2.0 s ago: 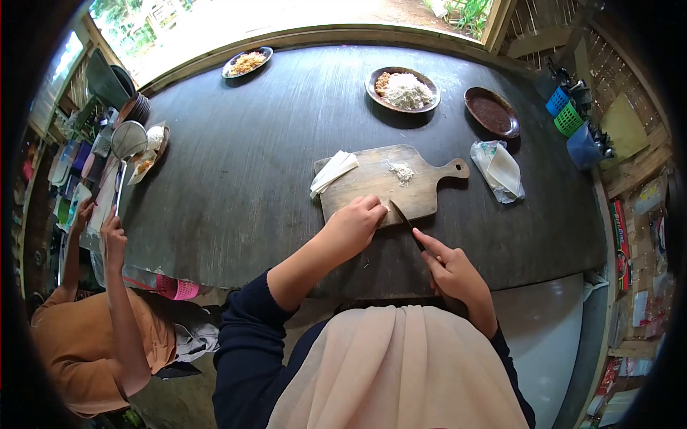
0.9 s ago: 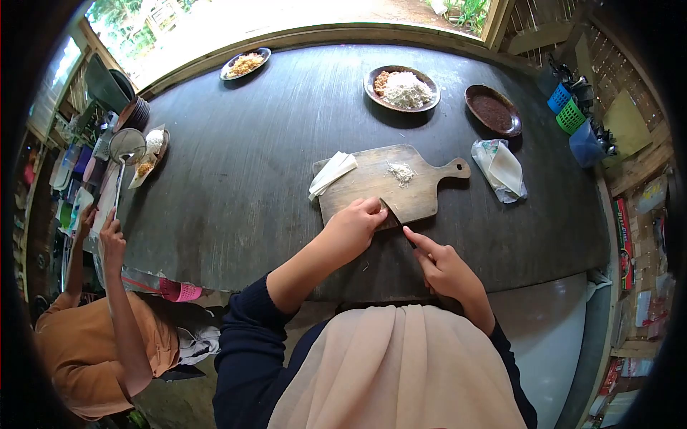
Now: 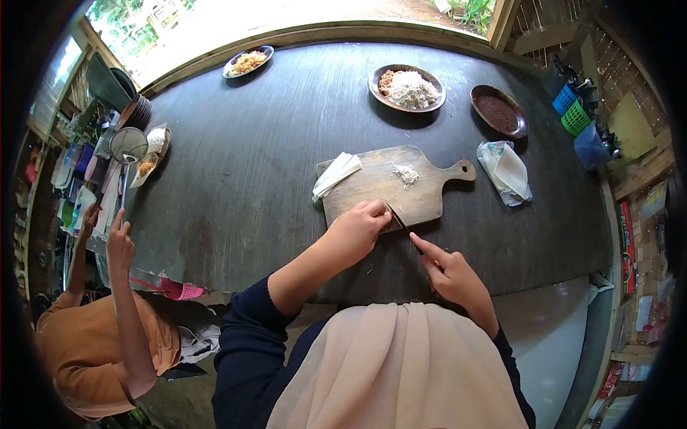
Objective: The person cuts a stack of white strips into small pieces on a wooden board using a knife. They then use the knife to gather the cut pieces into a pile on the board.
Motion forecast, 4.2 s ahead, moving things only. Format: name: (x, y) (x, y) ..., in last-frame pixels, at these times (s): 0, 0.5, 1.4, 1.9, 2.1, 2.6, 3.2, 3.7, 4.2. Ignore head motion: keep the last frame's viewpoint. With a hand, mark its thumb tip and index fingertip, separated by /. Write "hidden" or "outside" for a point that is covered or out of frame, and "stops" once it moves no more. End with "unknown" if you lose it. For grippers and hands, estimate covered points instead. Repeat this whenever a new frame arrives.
kitchen knife with wooden handle: (409, 234) (406, 231) (412, 237) (417, 245) (420, 246) (417, 241) (419, 239) (413, 239) (412, 235)
left hand: (374, 230)/(389, 218) (374, 230)/(389, 219) (374, 228)/(388, 218) (375, 229)/(391, 217) (376, 227)/(391, 218) (375, 228)/(389, 218) (377, 229)/(390, 216) (378, 224)/(392, 210) (377, 225)/(398, 206)

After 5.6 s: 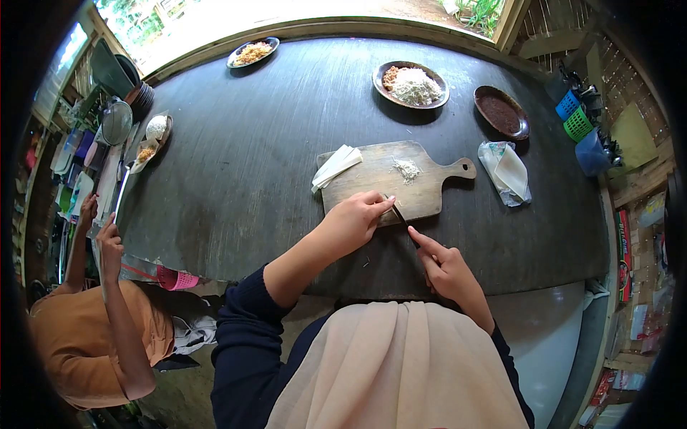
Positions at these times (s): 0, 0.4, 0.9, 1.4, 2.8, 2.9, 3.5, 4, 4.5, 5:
left hand: (374, 219)/(395, 201) (374, 218)/(396, 200) (378, 214)/(390, 196) (376, 216)/(393, 201) (372, 222)/(385, 215) (372, 222)/(385, 215) (379, 214)/(389, 201) stops

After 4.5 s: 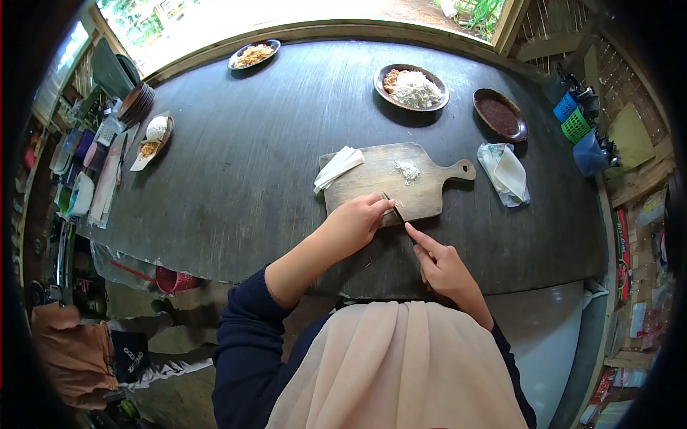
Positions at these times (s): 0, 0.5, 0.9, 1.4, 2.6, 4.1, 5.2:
kitchen knife with wooden handle: (406, 225) (408, 225) (408, 223) (420, 241) (434, 212) (416, 206) (420, 206)
small bunch of white strips: (388, 210) (387, 210) (383, 207) (383, 205) (380, 209) (388, 205) (381, 196)
left hand: (381, 217)/(394, 204) (377, 218)/(394, 204) (378, 216)/(393, 198) (373, 213)/(376, 208) (368, 217)/(380, 209) (387, 217)/(392, 189) (387, 211)/(394, 189)
right hand: (417, 251)/(408, 226) (419, 248)/(407, 224) (418, 242)/(407, 219) (431, 253)/(420, 230) (442, 229)/(433, 205) (416, 214)/(410, 191) (420, 212)/(415, 186)

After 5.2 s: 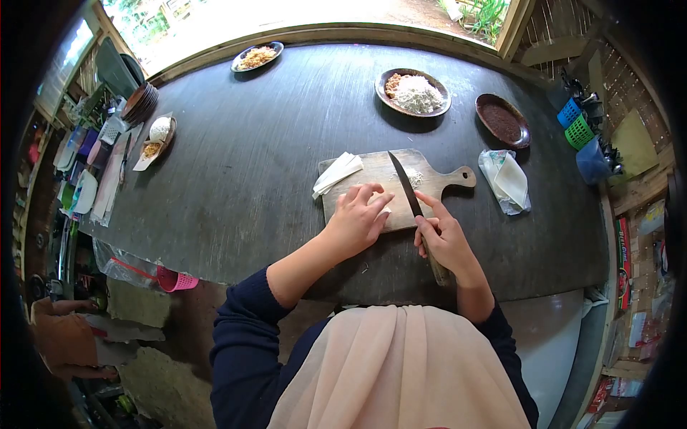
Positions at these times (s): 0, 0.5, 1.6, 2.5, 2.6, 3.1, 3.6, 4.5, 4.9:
kitchen knife with wooden handle: (418, 213) (412, 219) (426, 219) (411, 227) (413, 227) stops
left hand: (385, 218)/(392, 196) (386, 197)/(393, 197) (384, 212)/(381, 207) (376, 217)/(385, 206) stops
right hand: (417, 220)/(413, 193) (417, 222)/(407, 195) (431, 236)/(416, 198) (428, 250)/(410, 224) (430, 250)/(412, 225) (430, 249)/(411, 225) stops

